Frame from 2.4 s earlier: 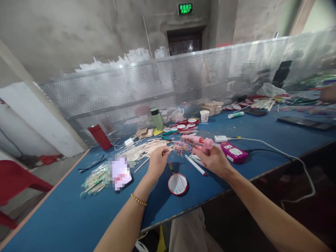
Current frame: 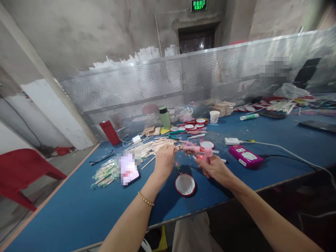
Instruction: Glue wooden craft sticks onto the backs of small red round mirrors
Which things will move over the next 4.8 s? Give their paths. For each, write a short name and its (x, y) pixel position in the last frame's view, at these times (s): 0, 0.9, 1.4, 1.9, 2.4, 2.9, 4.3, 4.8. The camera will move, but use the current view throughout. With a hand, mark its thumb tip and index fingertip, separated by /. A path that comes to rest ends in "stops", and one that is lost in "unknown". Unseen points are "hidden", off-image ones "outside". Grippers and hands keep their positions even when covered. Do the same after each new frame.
pink hot glue gun: (201, 150) (201, 150) (204, 148) (219, 140) (209, 145) (209, 146) (212, 149) (212, 149)
small red round mirror: (185, 184) (185, 184) (185, 184) (185, 184) (185, 184) (185, 184) (193, 176) (190, 182)
right hand: (193, 158)/(201, 166) (194, 157)/(200, 165) (197, 154)/(202, 163) (221, 146)/(220, 147) (219, 147)/(215, 148) (210, 151)/(216, 152) (188, 178)/(192, 161) (187, 186)/(190, 173)

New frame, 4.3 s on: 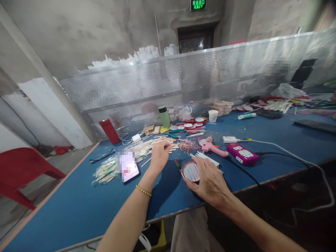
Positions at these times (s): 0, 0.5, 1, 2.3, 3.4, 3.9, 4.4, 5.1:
small red round mirror: (191, 172) (189, 178) stops
thin wooden stick: (174, 145) (175, 147) (176, 147) (176, 147) (176, 147) (176, 147) (176, 147) (181, 148)
left hand: (170, 146)/(171, 148) (172, 147)/(174, 149) (172, 148)/(174, 149) (172, 148)/(174, 149) (172, 148)/(175, 150) (172, 148)/(174, 150) (172, 148)/(175, 149) (178, 150)/(179, 151)
right hand: (186, 174)/(190, 158) (185, 183)/(188, 170) (182, 184)/(186, 176) (182, 186)/(184, 173) (181, 187)/(185, 175) (180, 189)/(184, 173) (183, 190)/(178, 168) (213, 147)/(216, 146)

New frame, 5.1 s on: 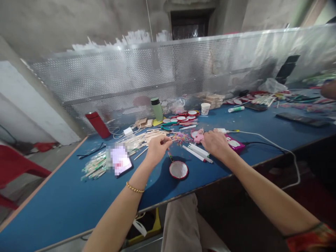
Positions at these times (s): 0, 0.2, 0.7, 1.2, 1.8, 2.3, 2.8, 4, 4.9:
pink hot glue gun: (199, 137) (198, 136) (201, 133) (209, 137) (210, 128) (203, 149) (194, 156) stops
small red round mirror: (178, 169) (178, 169) (178, 169) (179, 170) (179, 169) (164, 163) (160, 164) stops
thin wooden stick: (173, 141) (170, 160) (176, 177) (175, 177) (174, 176) (160, 172) (156, 173) stops
small red round mirror: (196, 134) (196, 134) (198, 135) (190, 141) (200, 138) stops
left hand: (170, 142)/(171, 144) (168, 160)/(169, 162) (172, 175)/(174, 176) (173, 175)/(176, 177) (172, 175)/(174, 178) (157, 172)/(159, 174) (154, 173)/(155, 175) stops
right hand: (203, 139)/(206, 138) (204, 140)/(206, 141) (207, 136)/(208, 138) (211, 142)/(209, 146) (209, 134)/(208, 133) (199, 158)/(202, 163) (191, 165)/(206, 172) (190, 166)/(202, 172) (191, 167)/(200, 175)

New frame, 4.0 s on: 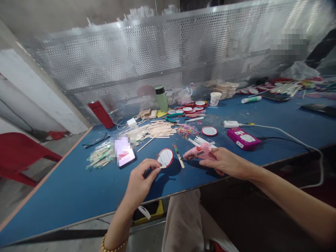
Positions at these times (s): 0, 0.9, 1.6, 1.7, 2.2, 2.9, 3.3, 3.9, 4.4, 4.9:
pink hot glue gun: (202, 152) (202, 153) (203, 155) (203, 155) (204, 155) (214, 133) (213, 138) (217, 140) stops
small red round mirror: (165, 157) (166, 158) (167, 158) (167, 158) (173, 158) (180, 162) stops
thin wooden stick: (162, 167) (162, 168) (163, 168) (163, 168) (170, 168) (178, 170) (181, 171) stops
left hand: (159, 167)/(161, 169) (159, 168)/(161, 170) (160, 167)/(162, 169) (160, 167)/(162, 169) (166, 167)/(168, 169) (174, 168)/(177, 172) (176, 170)/(180, 173) (176, 172)/(179, 175) stops
right hand: (197, 161)/(210, 168) (198, 162)/(208, 170) (200, 163)/(208, 174) (200, 164)/(209, 174) (201, 165)/(202, 169) (219, 139)/(220, 140) (219, 140)/(219, 142) (185, 172)/(179, 148) (187, 159)/(176, 150) (188, 171)/(179, 152)

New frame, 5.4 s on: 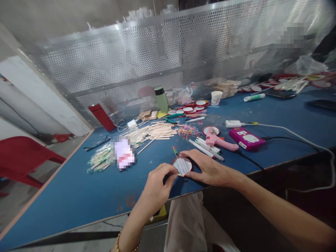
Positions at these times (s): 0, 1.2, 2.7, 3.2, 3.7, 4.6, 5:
thin wooden stick: (180, 174) (179, 174) (179, 174) (178, 173) (179, 173) (178, 173) (177, 166)
left hand: (175, 174)/(178, 177) (174, 172)/(176, 175) (174, 171)/(175, 174) (174, 171)/(176, 174) (174, 171)/(175, 175) (174, 171)/(175, 174) (174, 164)/(174, 166)

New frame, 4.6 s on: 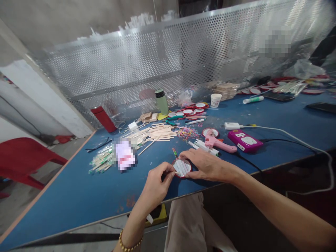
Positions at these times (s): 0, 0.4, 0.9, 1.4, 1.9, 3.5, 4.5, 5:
pink hot glue gun: (216, 143) (216, 143) (216, 143) (216, 143) (211, 141) hidden (196, 150) (197, 150)
thin wooden stick: (178, 174) (176, 167) (172, 143) (171, 142) (174, 141) stops
left hand: (173, 172)/(175, 175) (173, 165)/(174, 167) (170, 145)/(169, 146) (170, 143)/(169, 144) stops

